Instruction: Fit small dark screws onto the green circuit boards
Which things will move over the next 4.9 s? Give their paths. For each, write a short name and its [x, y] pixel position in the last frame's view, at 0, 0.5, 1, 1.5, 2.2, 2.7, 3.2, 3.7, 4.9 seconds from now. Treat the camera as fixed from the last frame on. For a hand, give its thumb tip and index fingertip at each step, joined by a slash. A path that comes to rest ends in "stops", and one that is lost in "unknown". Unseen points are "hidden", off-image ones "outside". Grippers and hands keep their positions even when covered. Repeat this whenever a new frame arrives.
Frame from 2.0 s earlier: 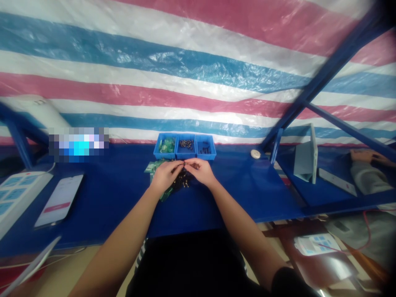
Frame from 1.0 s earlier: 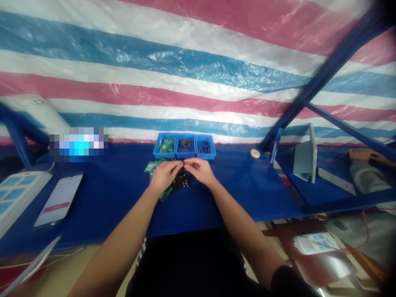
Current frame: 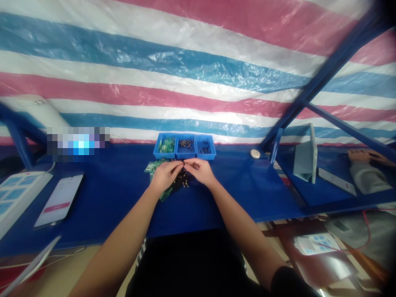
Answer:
small dark screw: hidden hidden hidden [189, 170] [187, 161] [185, 163] stops
right hand: [185, 167]/[184, 162] [187, 164]/[187, 158] [194, 166]/[191, 164] [192, 172]/[189, 171] [191, 162]/[189, 161] [186, 166]/[186, 163] stops

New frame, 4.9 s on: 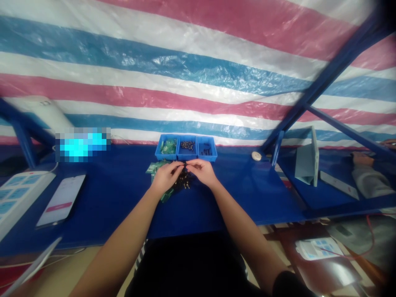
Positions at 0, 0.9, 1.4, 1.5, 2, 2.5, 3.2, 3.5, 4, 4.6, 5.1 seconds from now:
small dark screw: [185, 164] [184, 165] [185, 164] [185, 165] [186, 164] [187, 166] [187, 165] [201, 153] hidden hidden hidden
small dark screw: hidden hidden hidden hidden hidden hidden hidden hidden hidden [193, 176] [193, 168]
right hand: [188, 168]/[187, 164] [188, 169]/[187, 164] [188, 169]/[187, 165] [188, 169]/[187, 165] [189, 168]/[187, 165] [188, 169]/[186, 167] [190, 166]/[189, 165] [203, 156]/[202, 154] [206, 157]/[204, 155] [195, 179]/[193, 177] [195, 169]/[193, 170]

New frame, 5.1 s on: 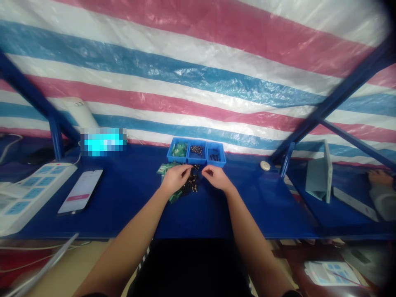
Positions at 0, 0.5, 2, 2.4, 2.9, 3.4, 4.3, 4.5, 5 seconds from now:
small dark screw: [202, 172] [199, 166] [195, 167] stops
right hand: [203, 173]/[202, 173] [202, 167]/[200, 163] [197, 172]/[197, 168] stops

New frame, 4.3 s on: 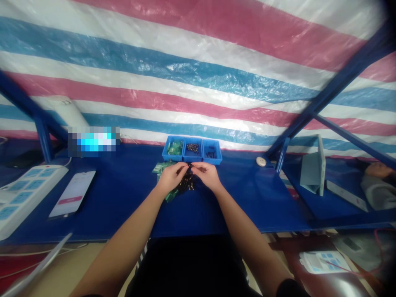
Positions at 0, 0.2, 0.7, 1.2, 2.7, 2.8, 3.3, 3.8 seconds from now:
right hand: [193, 170]/[192, 164] [193, 170]/[193, 165] [193, 170]/[192, 166] [193, 170]/[192, 165] [194, 171]/[190, 169] [194, 172]/[190, 170] [192, 174]/[190, 172] [195, 169]/[193, 168]

